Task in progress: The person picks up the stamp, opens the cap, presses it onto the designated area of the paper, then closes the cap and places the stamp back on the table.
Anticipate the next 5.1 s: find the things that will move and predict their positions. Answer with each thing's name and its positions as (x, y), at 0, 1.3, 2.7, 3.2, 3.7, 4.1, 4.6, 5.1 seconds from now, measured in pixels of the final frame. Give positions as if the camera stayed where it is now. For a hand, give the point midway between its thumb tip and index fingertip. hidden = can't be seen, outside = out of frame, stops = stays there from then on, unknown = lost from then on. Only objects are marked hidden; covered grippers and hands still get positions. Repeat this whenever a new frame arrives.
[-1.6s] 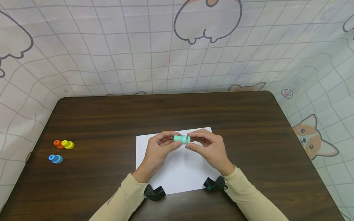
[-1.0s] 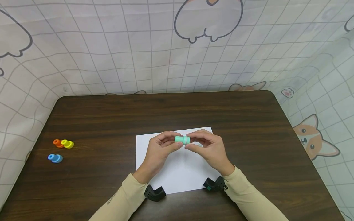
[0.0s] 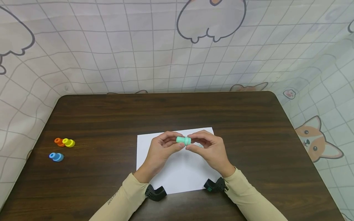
mint green stamp: (183, 141) (182, 141) (150, 136) (129, 142) (107, 148) (95, 151) (85, 152) (79, 152)
mint green stamp cap: (190, 141) (190, 142) (156, 136) (135, 142) (113, 148) (101, 151) (91, 153) (84, 154)
left hand: (182, 140) (183, 140) (152, 135) (131, 140) (111, 145) (100, 148) (91, 149) (85, 149)
right hand: (187, 142) (187, 142) (192, 145) (195, 146) unknown

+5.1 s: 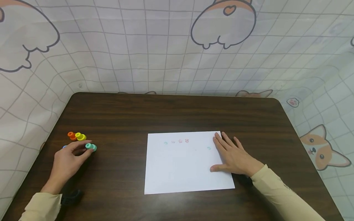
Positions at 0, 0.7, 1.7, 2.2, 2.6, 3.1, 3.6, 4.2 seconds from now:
mint green stamp: (90, 147) (80, 147) stops
mint green stamp cap: (95, 149) (85, 149) (81, 151) stops
yellow stamp: (80, 136) (80, 136) (80, 136) (80, 136) (80, 136) (82, 136) (89, 137) (101, 137)
yellow stamp cap: (84, 138) (84, 138) (84, 138) (84, 138) (84, 138) (85, 139) (93, 139) (105, 139)
left hand: (96, 144) (86, 146) (79, 137) (84, 130) (87, 131) (85, 130) (94, 133) (106, 134)

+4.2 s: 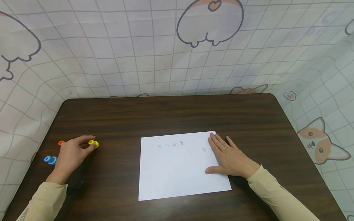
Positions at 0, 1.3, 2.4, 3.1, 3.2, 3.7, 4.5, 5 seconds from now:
yellow stamp: (93, 144) (107, 140) (126, 135) (143, 136) (145, 136) (154, 141) (164, 150) (166, 152)
yellow stamp cap: (97, 145) (112, 143) (131, 138) (149, 138) (150, 138) (159, 142) (170, 151) (172, 153)
left hand: (99, 141) (112, 137) (129, 133) (145, 133) (146, 134) (156, 139) (165, 148) (168, 150)

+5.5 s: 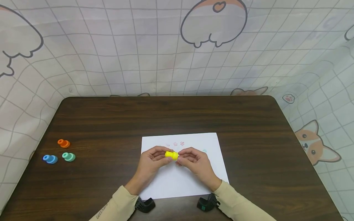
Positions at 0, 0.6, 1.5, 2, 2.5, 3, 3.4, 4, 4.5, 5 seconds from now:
yellow stamp cap: (177, 157) (177, 158) (179, 158) (180, 156) (179, 156) (178, 158) (179, 162) (179, 161) (185, 155) (195, 145)
right hand: (178, 155) (176, 156) (176, 156) (178, 155) (178, 155) (177, 157) (178, 160) (179, 160) (184, 154) (194, 145)

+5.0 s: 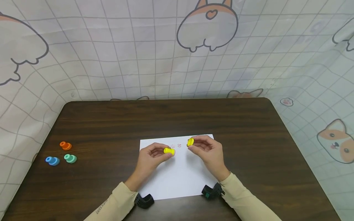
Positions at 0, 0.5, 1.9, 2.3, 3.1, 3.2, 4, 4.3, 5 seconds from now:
yellow stamp cap: (190, 142) (201, 134) (206, 129) (206, 129) (207, 128) (207, 128) (209, 127) stops
right hand: (190, 143) (200, 135) (205, 131) (205, 130) (205, 130) (206, 130) (208, 129) stops

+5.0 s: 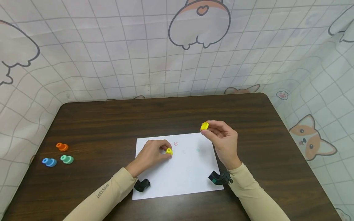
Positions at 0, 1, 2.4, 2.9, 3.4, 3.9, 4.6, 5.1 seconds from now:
yellow stamp: (169, 151) (168, 144) (167, 138) (168, 139) (169, 140) (172, 141) (175, 144) (175, 145)
yellow stamp cap: (205, 126) hidden (193, 134) (188, 140) (185, 143) (183, 145) stops
left hand: (171, 152) (170, 145) (169, 138) (169, 138) (170, 139) (172, 140) (176, 143) (176, 144)

